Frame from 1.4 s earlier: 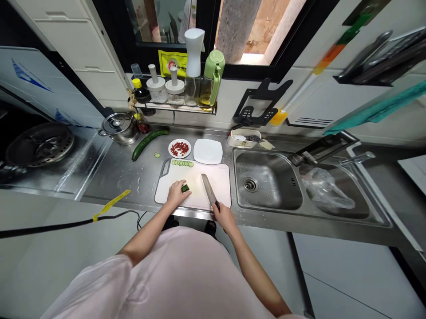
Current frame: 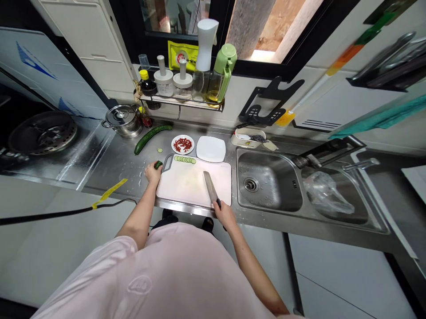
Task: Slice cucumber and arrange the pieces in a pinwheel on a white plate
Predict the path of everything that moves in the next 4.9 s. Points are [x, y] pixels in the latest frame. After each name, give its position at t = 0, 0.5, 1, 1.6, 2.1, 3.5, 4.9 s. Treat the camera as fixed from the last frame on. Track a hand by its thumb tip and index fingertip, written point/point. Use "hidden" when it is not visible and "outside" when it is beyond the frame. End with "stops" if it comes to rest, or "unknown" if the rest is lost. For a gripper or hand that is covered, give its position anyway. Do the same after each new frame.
black-handled kitchen knife: [211, 188] [211, 188] [211, 188] [212, 188] [212, 189] [200, 189] [199, 188]
round cucumber slice: [194, 161] [194, 161] [194, 161] [194, 161] [194, 160] [186, 174] [187, 175]
left hand: [161, 166]/[157, 162] [161, 167]/[156, 162] [158, 165]/[156, 163] [192, 164]/[192, 158] [195, 162]/[195, 159] [182, 171]/[181, 168] [183, 172]/[182, 168]
right hand: [215, 202]/[217, 207] [214, 202]/[217, 207] [215, 202]/[217, 207] [215, 202]/[217, 206] [215, 202]/[217, 207] [205, 200]/[209, 204] [205, 198]/[209, 201]

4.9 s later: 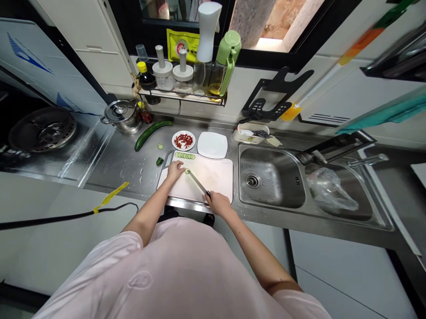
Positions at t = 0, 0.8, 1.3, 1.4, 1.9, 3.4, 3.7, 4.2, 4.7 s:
black-handled kitchen knife: [200, 185] [199, 184] [198, 183] [198, 183] [198, 182] [206, 184] [206, 182] [209, 181] [210, 180]
round cucumber slice: [188, 172] [187, 172] [187, 171] [187, 171] [187, 171] [187, 171] [187, 170] [189, 170] [176, 161]
left hand: [185, 169]/[183, 165] [184, 169]/[183, 165] [184, 169]/[183, 165] [184, 169]/[183, 165] [184, 169]/[183, 165] [189, 173]/[188, 167] [188, 173]/[188, 169] [187, 171]/[187, 168] [174, 161]/[174, 157]

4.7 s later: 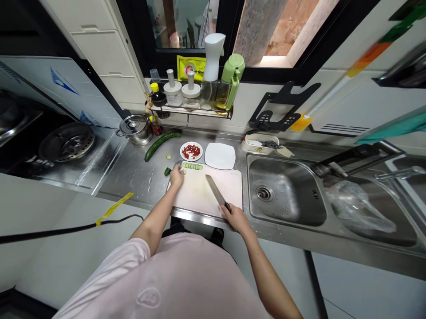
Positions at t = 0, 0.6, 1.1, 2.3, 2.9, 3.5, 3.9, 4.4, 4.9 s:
black-handled kitchen knife: [218, 192] [218, 192] [219, 191] [216, 192] [210, 195] [208, 194] stops
round cucumber slice: [200, 167] [200, 167] [200, 167] [200, 177] stops
left hand: [181, 171]/[182, 167] [184, 175]/[183, 169] [192, 172]/[190, 167] [198, 176]/[199, 174] [195, 177]/[196, 174] stops
right hand: [222, 206]/[226, 211] [223, 206]/[226, 212] [223, 204]/[227, 210] [221, 206]/[224, 210] [216, 207]/[220, 211] [216, 207]/[219, 210] stops

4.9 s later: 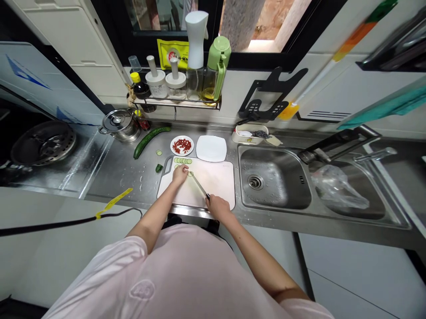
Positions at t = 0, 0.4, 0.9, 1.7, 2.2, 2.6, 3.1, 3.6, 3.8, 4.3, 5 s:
black-handled kitchen knife: [200, 186] [200, 186] [200, 186] [200, 184] [199, 184] [200, 185] [203, 190] [206, 195] [207, 196] [213, 187] [213, 186]
right hand: [207, 199]/[210, 201] [206, 198]/[209, 201] [206, 197]/[210, 200] [207, 197]/[210, 199] [207, 197]/[210, 199] [207, 198]/[210, 199] [210, 203]/[214, 206] [213, 207]/[217, 211] [214, 209]/[218, 212] [214, 204]/[214, 205] [216, 203]/[219, 204]

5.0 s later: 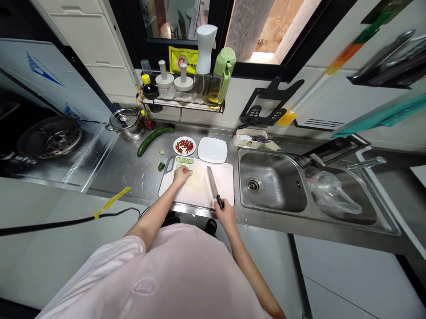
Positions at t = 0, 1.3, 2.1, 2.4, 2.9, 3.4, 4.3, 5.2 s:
black-handled kitchen knife: [214, 185] [212, 185] [212, 185] [211, 185] [204, 188] [202, 188] stops
round cucumber slice: [190, 173] [183, 164] hidden hidden hidden hidden hidden hidden
round cucumber slice: [191, 161] [191, 161] [191, 161] [193, 169] stops
left hand: [189, 172]/[188, 171] [184, 165]/[184, 162] [192, 163]/[192, 161] [191, 168]/[191, 166] stops
right hand: [216, 202]/[218, 203] [215, 200]/[218, 201] [215, 202]/[218, 199] [215, 201]/[217, 200] [209, 203]/[211, 201] [208, 203]/[209, 201] [210, 201]/[213, 201] [207, 198]/[211, 199]

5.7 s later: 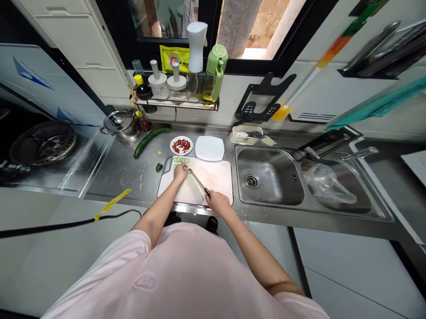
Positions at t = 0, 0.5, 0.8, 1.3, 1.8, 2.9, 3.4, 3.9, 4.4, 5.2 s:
black-handled kitchen knife: [200, 183] [202, 186] [201, 185] [201, 186] [200, 184] [200, 184] [200, 184] [201, 187] [208, 186] [212, 182]
right hand: [206, 195]/[210, 196] [210, 199]/[213, 200] [208, 197]/[211, 199] [208, 198]/[211, 199] [206, 197]/[210, 198] [207, 197]/[210, 199] [206, 196]/[209, 197] [209, 200]/[212, 202] [214, 201]/[217, 203] [215, 198]/[218, 201]

